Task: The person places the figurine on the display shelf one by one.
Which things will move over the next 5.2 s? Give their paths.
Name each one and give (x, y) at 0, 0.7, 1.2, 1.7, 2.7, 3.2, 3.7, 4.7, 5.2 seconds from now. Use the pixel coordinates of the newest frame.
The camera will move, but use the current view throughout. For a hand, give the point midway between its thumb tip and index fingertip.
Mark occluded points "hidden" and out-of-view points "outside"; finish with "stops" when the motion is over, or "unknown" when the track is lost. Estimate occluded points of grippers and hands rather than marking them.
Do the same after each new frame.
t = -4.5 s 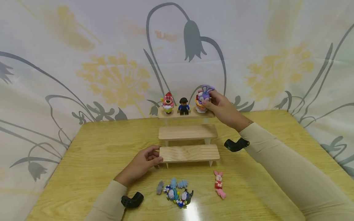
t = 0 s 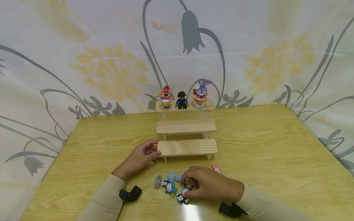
dark-hooded cartoon figurine: (184, 194) (186, 195) (187, 196) (186, 196) (185, 189) (185, 167) (182, 143) (171, 125) (170, 121)
right hand: (183, 190) (186, 193) (187, 196) (187, 197) (186, 187) (184, 164) (182, 140) (170, 123) (170, 119)

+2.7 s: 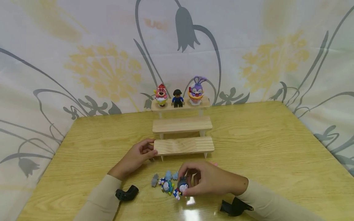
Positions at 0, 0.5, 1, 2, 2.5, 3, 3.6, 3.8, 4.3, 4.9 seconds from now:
dark-hooded cartoon figurine: (181, 188) (182, 165) (179, 142) (168, 123) (167, 119) stops
right hand: (182, 185) (180, 163) (178, 139) (166, 121) (166, 118) stops

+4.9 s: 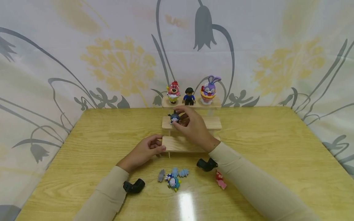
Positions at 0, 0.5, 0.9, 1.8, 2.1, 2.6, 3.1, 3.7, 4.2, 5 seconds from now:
right hand: (175, 116) (175, 116) (177, 116) (180, 144) (177, 156) (175, 166) (173, 168) (173, 169) (173, 173) (176, 173)

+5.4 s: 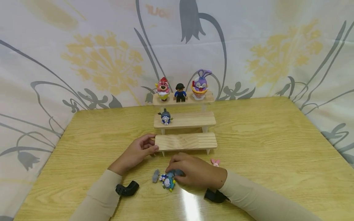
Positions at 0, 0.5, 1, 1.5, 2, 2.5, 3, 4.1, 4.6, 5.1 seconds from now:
small light blue animal figurine: (171, 174) (173, 174) (173, 172) (172, 169) (172, 164) (173, 156) (175, 152) (176, 151) (176, 152) (175, 154)
right hand: (171, 174) (173, 175) (172, 173) (170, 171) (171, 164) (172, 157) (174, 153) (175, 152) (175, 154) (174, 155)

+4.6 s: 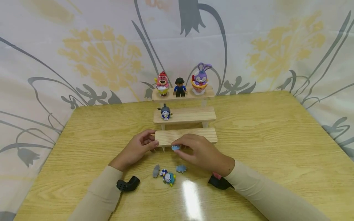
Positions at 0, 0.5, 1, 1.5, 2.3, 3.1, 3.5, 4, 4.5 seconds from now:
small light blue animal figurine: (176, 147) (175, 150) (174, 153) (175, 151) (171, 138) (167, 135) stops
right hand: (175, 149) (174, 151) (172, 154) (174, 152) (170, 138) (166, 136) (167, 136) (180, 146) (181, 169)

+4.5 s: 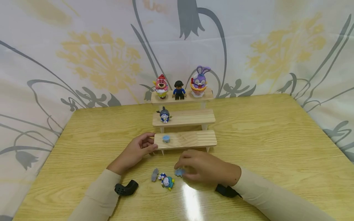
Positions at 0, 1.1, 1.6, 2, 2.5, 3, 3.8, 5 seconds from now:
small light blue animal figurine: (180, 173) (179, 178) (179, 180) (179, 175) (183, 144) (181, 121) (178, 117) (177, 117)
right hand: (180, 173) (179, 179) (180, 180) (180, 175) (183, 144) (182, 120) (180, 116) (179, 115)

